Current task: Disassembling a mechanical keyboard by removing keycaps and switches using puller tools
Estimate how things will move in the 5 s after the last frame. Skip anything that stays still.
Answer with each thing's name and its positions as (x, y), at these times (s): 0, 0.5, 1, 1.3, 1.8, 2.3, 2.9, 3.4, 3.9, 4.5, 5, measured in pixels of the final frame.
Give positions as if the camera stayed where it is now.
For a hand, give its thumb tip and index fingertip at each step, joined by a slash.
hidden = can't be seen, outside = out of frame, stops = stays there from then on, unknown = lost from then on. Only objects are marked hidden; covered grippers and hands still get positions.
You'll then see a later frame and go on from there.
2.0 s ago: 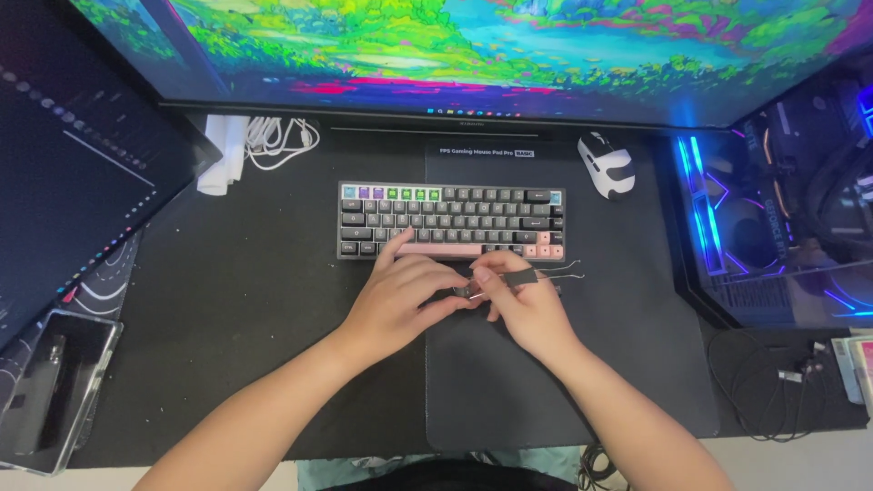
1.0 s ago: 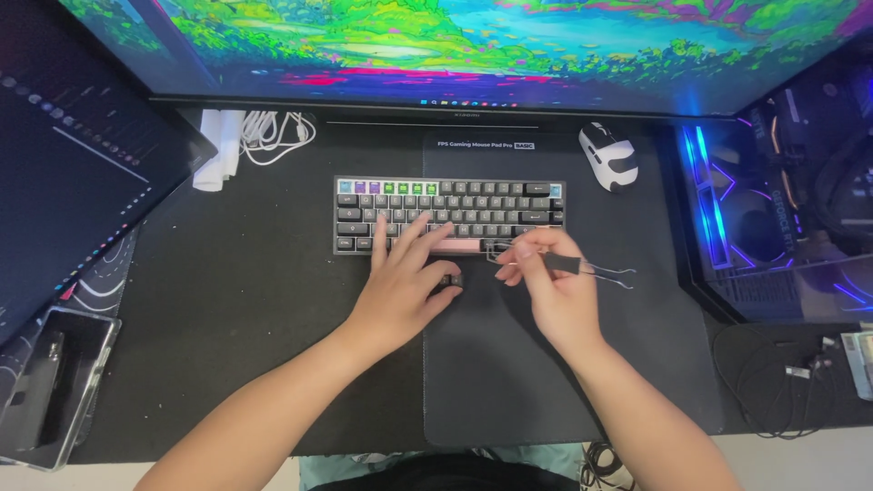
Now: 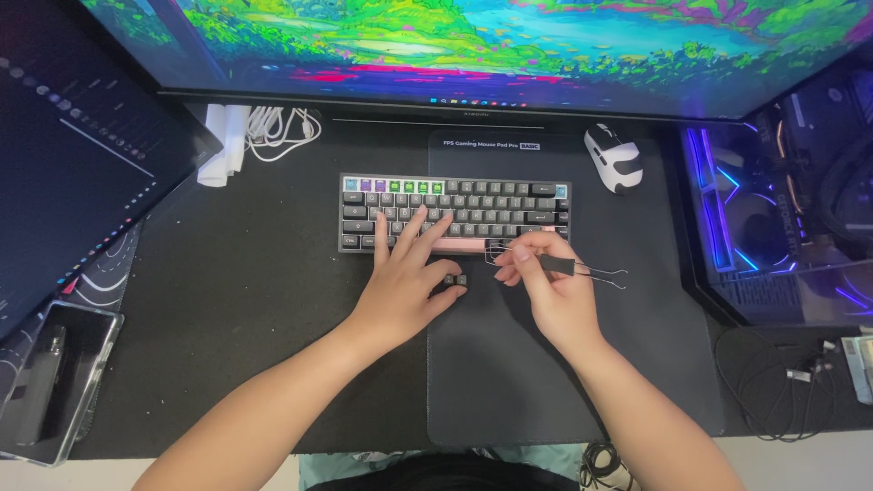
wire keycap puller with black handle: (558, 265) (556, 265) (535, 243) (500, 202) (462, 162) (494, 213) (525, 281) (585, 248) (561, 257) stops
dark gray keycap: (452, 185) (452, 185) (452, 185) (452, 185) (454, 204) (456, 224) (467, 277) (477, 285) stops
left hand: (462, 289)/(455, 273) (462, 289)/(459, 270) (466, 294)/(461, 271) (463, 292)/(457, 276) (460, 291)/(454, 276) (452, 270)/(447, 242) (471, 286)/(473, 262) (479, 288)/(476, 272) (472, 291)/(470, 269) stops
right hand: (519, 247)/(509, 249) (557, 243)/(508, 241) (503, 227)/(493, 215) (471, 191)/(469, 182) (446, 168)/(455, 188) (461, 201)/(462, 238) (485, 263)/(484, 246) (549, 220)/(539, 205) (528, 231)/(519, 215) (523, 233)/(516, 218) (519, 230)/(508, 230)

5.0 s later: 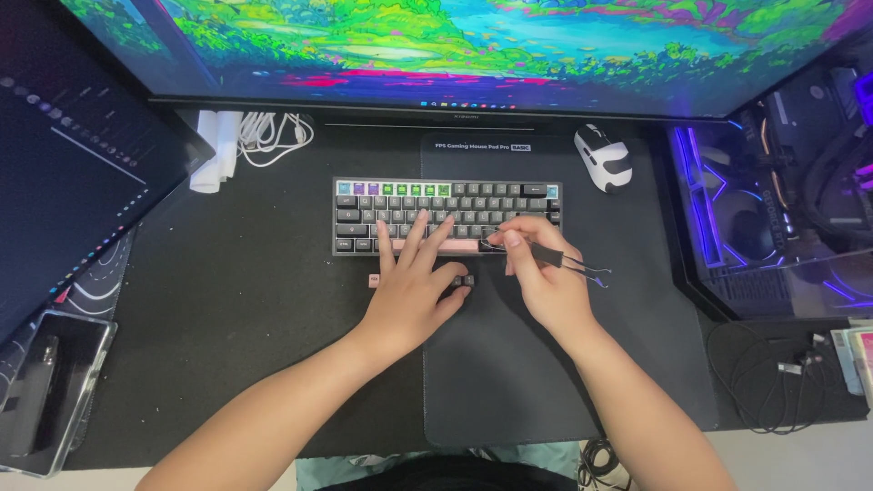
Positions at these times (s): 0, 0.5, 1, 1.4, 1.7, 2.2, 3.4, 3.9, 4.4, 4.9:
wire keycap puller with black handle: (547, 255) (549, 262) (509, 202) (477, 175) (480, 163) (509, 243) (592, 255) (593, 255) (596, 255) (547, 220)
dark gray keycap: (458, 188) (458, 188) (458, 188) (458, 210) (458, 230) (458, 261) hidden (483, 280) stops
left hand: (464, 289)/(460, 274) (460, 288)/(450, 255) (447, 271)/(439, 238) (443, 269)/(437, 238) (444, 270)/(439, 240) (464, 279)/(459, 247) (487, 286)/(489, 265) (487, 286)/(477, 270) (479, 287)/(470, 258) (439, 255)/(437, 234)
right hand: (512, 229)/(501, 229) (528, 231)/(494, 235) (484, 187)/(476, 193) (460, 172)/(467, 187) (456, 167)/(463, 190) (472, 232)/(468, 265) (554, 229)/(529, 232) (553, 231)/(529, 232) (546, 229)/(533, 230) (509, 206)/(504, 206)

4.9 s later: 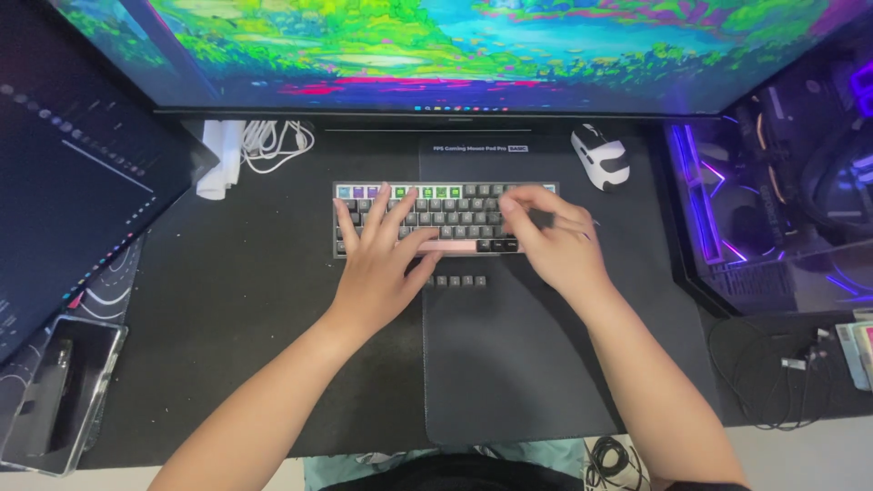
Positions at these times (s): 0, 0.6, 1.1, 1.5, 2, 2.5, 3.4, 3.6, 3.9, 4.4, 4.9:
wire keycap puller with black handle: (543, 218) (493, 164) (491, 164) (511, 161) (536, 269) (557, 267) (602, 259) (599, 257) (590, 260) (583, 263) (577, 265)
dark gray keycap: (469, 190) (470, 192) (470, 195) (471, 196) (477, 284) (485, 276) (495, 276) stops
left hand: (438, 255)/(435, 234) (441, 260)/(439, 241) (443, 267)/(444, 245) (446, 267)/(447, 245) (474, 297)/(472, 280) (477, 294)/(480, 267) (521, 285)/(516, 276) (515, 286)/(509, 275) (500, 283)/(493, 271) (498, 282)/(491, 269) (511, 288)/(495, 273)
right hand: (505, 205)/(501, 205) (471, 167)/(474, 195) (469, 165)/(477, 185) (480, 158)/(476, 196) (497, 250)/(476, 276) (523, 248)/(494, 270) (567, 223)/(536, 236) (565, 222)/(536, 237) (553, 225)/(528, 242) (545, 228)/(524, 245) (538, 231)/(520, 248)

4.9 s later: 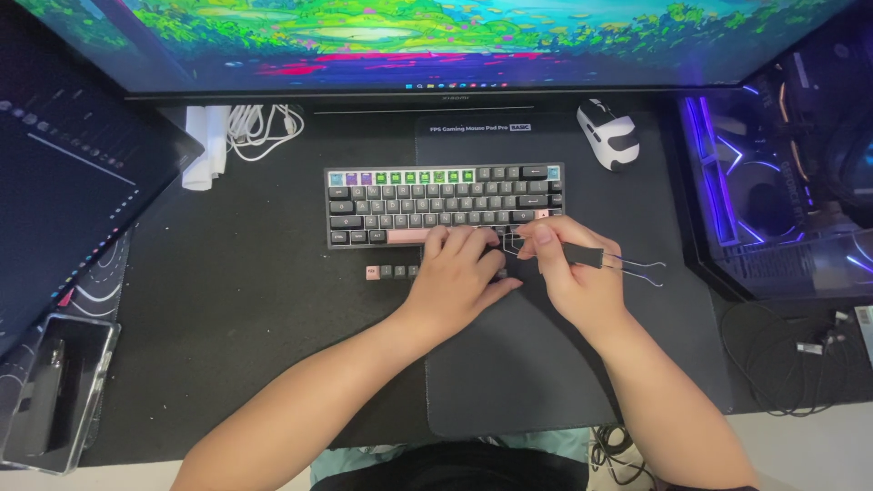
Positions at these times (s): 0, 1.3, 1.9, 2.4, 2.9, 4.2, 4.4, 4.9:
wire keycap puller with black handle: (582, 255) (577, 258) (575, 254) (575, 245) (574, 201) (520, 146) (538, 207) (561, 252)
dark gray keycap: (484, 173) (484, 173) (484, 173) (484, 173) (484, 173) (480, 186) (486, 225) (502, 260)
left hand: (513, 278)/(496, 263) (495, 276)/(489, 261) (495, 276)/(486, 258) (495, 275)/(486, 259) (494, 278)/(488, 255) (474, 243)/(475, 215) (487, 256)/(483, 229) (497, 266)/(496, 251)
right hand: (540, 219)/(521, 237) (534, 223)/(517, 235) (534, 220)/(516, 233) (534, 213)/(517, 223) (532, 185)/(527, 182) (485, 151)/(494, 201) (501, 194)/(503, 228) (523, 232)/(514, 257)

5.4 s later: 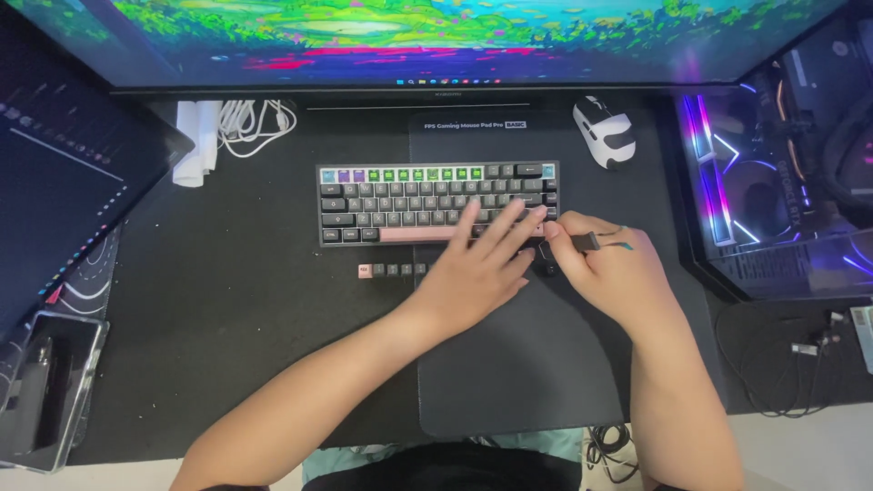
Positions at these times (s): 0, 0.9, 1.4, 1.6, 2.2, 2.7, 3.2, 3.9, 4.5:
wire keycap puller with black handle: (584, 241) (603, 236) (602, 237) (600, 238) (597, 241) (597, 241) (590, 206) (508, 154) (553, 193)
dark gray keycap: (504, 271) (515, 290) (515, 281) (514, 275) (503, 265) stops
dark gray keycap: (492, 170) (492, 170) (492, 170) (492, 170) (492, 170) (492, 170) (492, 170) (499, 188) (506, 205)
left hand: (523, 275)/(525, 252) (529, 305)/(512, 278) (524, 290)/(506, 266) (516, 284)/(510, 264) (505, 270)/(503, 253) (497, 271)/(492, 242) (392, 205)/(387, 184) (415, 221)/(415, 204) (498, 235)/(495, 199)
right hand: (554, 226)/(560, 255) (567, 209)/(568, 238) (566, 207)/(565, 232) (564, 208)/(564, 233) (561, 210)/(559, 233) (565, 211)/(560, 229) (556, 186)/(547, 183) (492, 156)/(496, 167) (518, 183)/(511, 215)

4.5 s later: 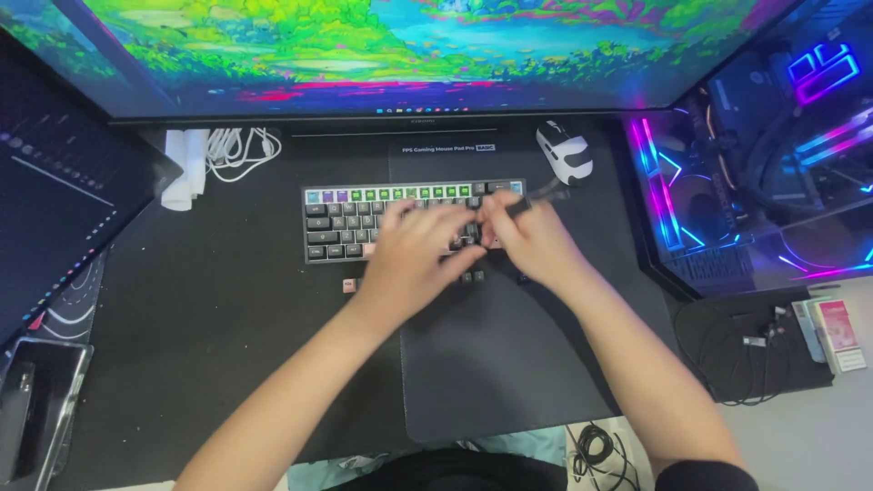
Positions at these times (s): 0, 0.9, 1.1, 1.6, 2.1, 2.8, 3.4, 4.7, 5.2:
wire keycap puller with black handle: (520, 206) (554, 242) (555, 241) (570, 235) (576, 232) (579, 233) (547, 243) (531, 210) (492, 161)
dark gray keycap: (479, 218) hidden hidden (486, 328) (487, 304) (487, 273) stops
left hand: (473, 245)/(469, 212) (464, 266)/(464, 259) (476, 263)/(467, 257) (495, 315)/(483, 307) (504, 307)/(498, 285) (484, 288)/(485, 262) (470, 293)/(465, 266) (475, 295)/(463, 256) (464, 262)/(458, 234)
right hand: (489, 198)/(484, 228) (521, 218)/(513, 235) (524, 218)/(515, 235) (533, 211)/(522, 228) (542, 208)/(530, 221) (545, 205)/(532, 219) (514, 227)/(509, 246) (501, 193)/(498, 195) (475, 164)/(482, 187)

